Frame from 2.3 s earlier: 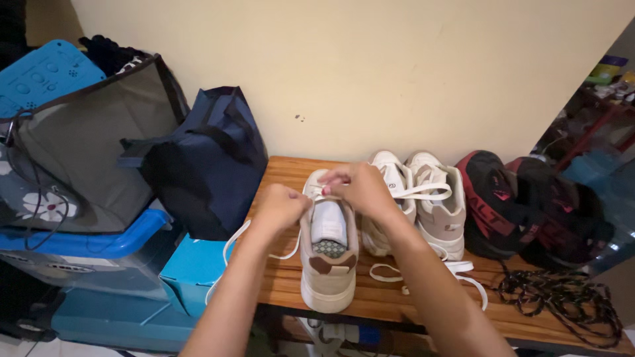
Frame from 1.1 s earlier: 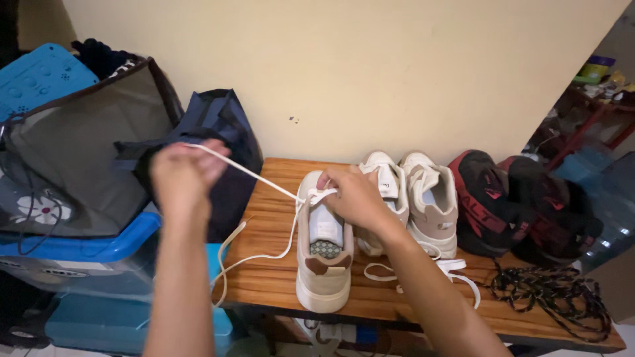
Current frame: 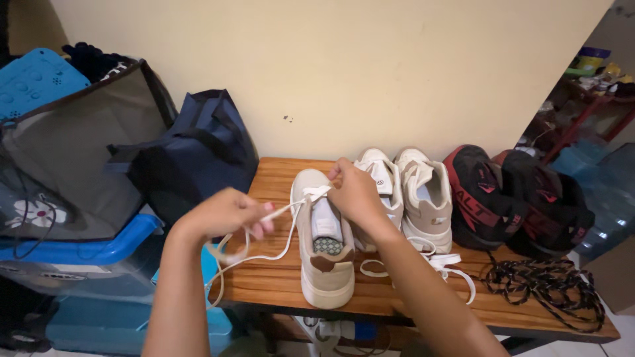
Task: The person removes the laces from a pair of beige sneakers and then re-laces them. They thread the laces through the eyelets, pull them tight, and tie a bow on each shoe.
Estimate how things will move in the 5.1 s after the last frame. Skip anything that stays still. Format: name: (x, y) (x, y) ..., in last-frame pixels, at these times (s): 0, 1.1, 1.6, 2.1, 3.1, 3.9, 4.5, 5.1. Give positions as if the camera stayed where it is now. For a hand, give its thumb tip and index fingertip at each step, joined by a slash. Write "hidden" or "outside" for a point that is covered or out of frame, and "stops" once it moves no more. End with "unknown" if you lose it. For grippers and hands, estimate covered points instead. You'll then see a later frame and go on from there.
flat white shoelace: (302, 200) (300, 198) (294, 204) (308, 194) (321, 201) (321, 194) (323, 195) (334, 196)
left hand: (268, 205)/(268, 224) (106, 126)/(129, 138) (31, 121)/(14, 90) (296, 172)/(294, 151) (334, 210)/(325, 205) (316, 197)/(313, 196) (329, 200)/(324, 196) (308, 211)/(298, 185)
right hand: (330, 190)/(334, 178) (333, 193)/(337, 182) (331, 212)/(345, 213) (343, 196)/(341, 199) (345, 198)/(342, 200) (344, 197)/(342, 198) (344, 194)/(341, 199) (480, 127)/(468, 126)

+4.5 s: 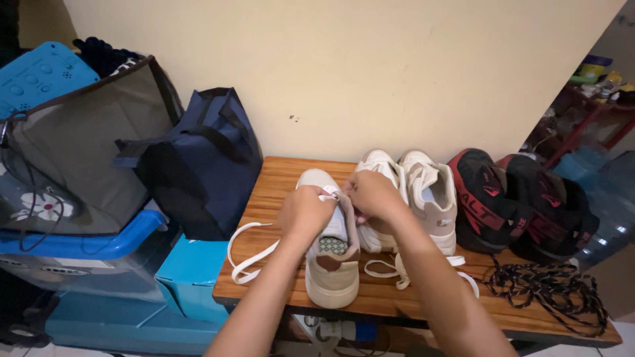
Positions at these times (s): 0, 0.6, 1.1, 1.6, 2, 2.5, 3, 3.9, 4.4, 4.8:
flat white shoelace: (328, 194) (338, 195) (340, 194) (340, 194) (331, 193) (327, 195) (328, 197) (316, 197) (316, 198) (308, 199)
left hand: (334, 199)/(329, 195) (313, 209)/(304, 183) (313, 207)/(300, 186) (314, 191)/(311, 205) (258, 167)/(253, 166) (314, 211)/(305, 197) (324, 202)/(311, 205) (301, 198)/(305, 204) (302, 199)/(305, 205) (236, 163)/(244, 167)
right hand: (349, 194)/(346, 198) (485, 130)/(474, 129) (621, 143)/(610, 139) (598, 99)/(588, 98) (498, 87)/(491, 88) (345, 191)/(353, 196) (353, 171)/(349, 172) (323, 203)/(324, 201) (313, 205)/(317, 203) (334, 204)/(327, 183)

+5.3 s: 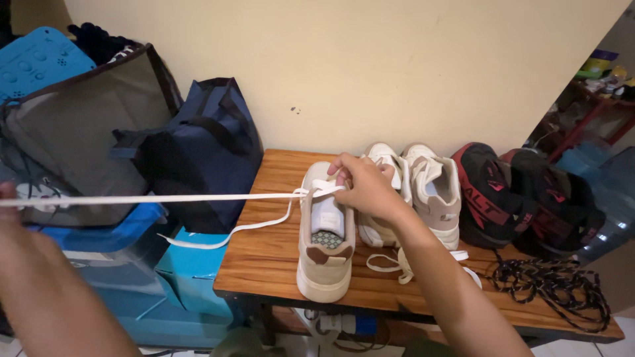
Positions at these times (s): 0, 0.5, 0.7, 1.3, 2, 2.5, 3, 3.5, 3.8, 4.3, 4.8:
flat white shoelace: (306, 193) (318, 191) (322, 190) (320, 189) (307, 191) (325, 189) (338, 191) stops
left hand: outside/(2, 183) (303, 190)/(297, 190) (307, 195)/(300, 199) (302, 190)/(309, 205) (17, 50)/(39, 48) (316, 168)/(323, 169) (337, 187)/(332, 186) (327, 193)/(334, 189) (328, 191)/(333, 188) (333, 189)/(330, 188) (333, 188)/(332, 188)
right hand: (339, 198)/(334, 176) (338, 210)/(341, 182) (341, 207)/(344, 183) (340, 205)/(345, 182) (339, 206)/(350, 206) (348, 195)/(348, 200) stops

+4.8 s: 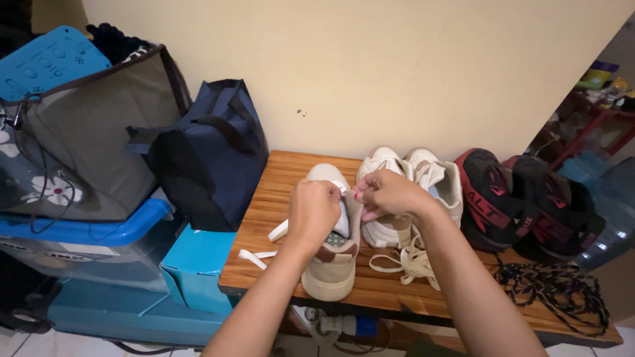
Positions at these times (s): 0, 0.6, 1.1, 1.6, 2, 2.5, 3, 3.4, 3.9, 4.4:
left hand: (338, 190)/(337, 190) (339, 193)/(337, 192) (337, 194)/(337, 192) (335, 193)/(336, 193) (337, 192)/(336, 195) (337, 194)/(337, 196) (340, 197)/(338, 195) (326, 210)/(320, 176) (319, 210)/(302, 182) (327, 206)/(317, 198)
right hand: (356, 196)/(355, 199) (357, 197)/(354, 198) (355, 195)/(353, 199) (354, 195)/(352, 198) (351, 197)/(360, 204) (361, 199)/(359, 201) (360, 192)/(353, 198) (369, 185)/(364, 190) (538, 125)/(519, 125) (561, 106)/(578, 93)

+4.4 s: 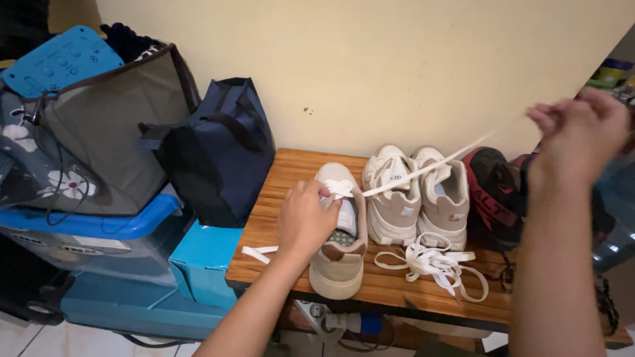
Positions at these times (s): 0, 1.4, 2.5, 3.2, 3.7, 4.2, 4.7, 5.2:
flat white shoelace: (342, 189) (327, 195) (327, 194) (328, 190) (333, 193) (330, 193) (328, 194) (336, 192)
left hand: (334, 202)/(324, 194) (320, 191)/(322, 199) (234, 191)/(228, 200) (316, 196)/(316, 208) (313, 196)/(310, 200) (266, 153)/(276, 156) (115, 84)/(110, 58) (334, 162)/(339, 173)
right hand: (573, 102)/(590, 88) (334, 200)/(340, 201) (344, 209)/(346, 189) (338, 204)/(341, 199) (341, 207)/(353, 180) (353, 210)/(355, 187) (353, 202)/(358, 206) (364, 200)/(364, 204)

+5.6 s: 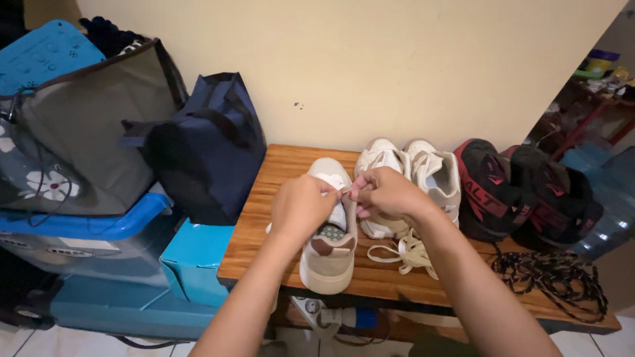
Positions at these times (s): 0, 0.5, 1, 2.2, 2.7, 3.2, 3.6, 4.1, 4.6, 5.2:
beige sneaker with brown heel patch: (329, 228) (324, 229) (324, 229) (325, 230) (339, 233) (344, 233) (343, 234) (331, 233) stops
left hand: (338, 192)/(334, 192) (330, 195)/(328, 196) (331, 193)/(327, 198) (330, 172)/(327, 178) (337, 211)/(316, 156) (336, 213)/(315, 160) (332, 213)/(309, 168) (317, 199)/(304, 214) (218, 91)/(255, 101) (364, 105)/(370, 104)
right hand: (352, 195)/(352, 197) (352, 195)/(350, 195) (350, 195)/(349, 195) (356, 191)/(353, 193) (374, 173)/(371, 173) (478, 114)/(466, 122) outside/(607, 111) (447, 133)/(449, 125) (415, 114)/(398, 109) (456, 88)/(454, 71)

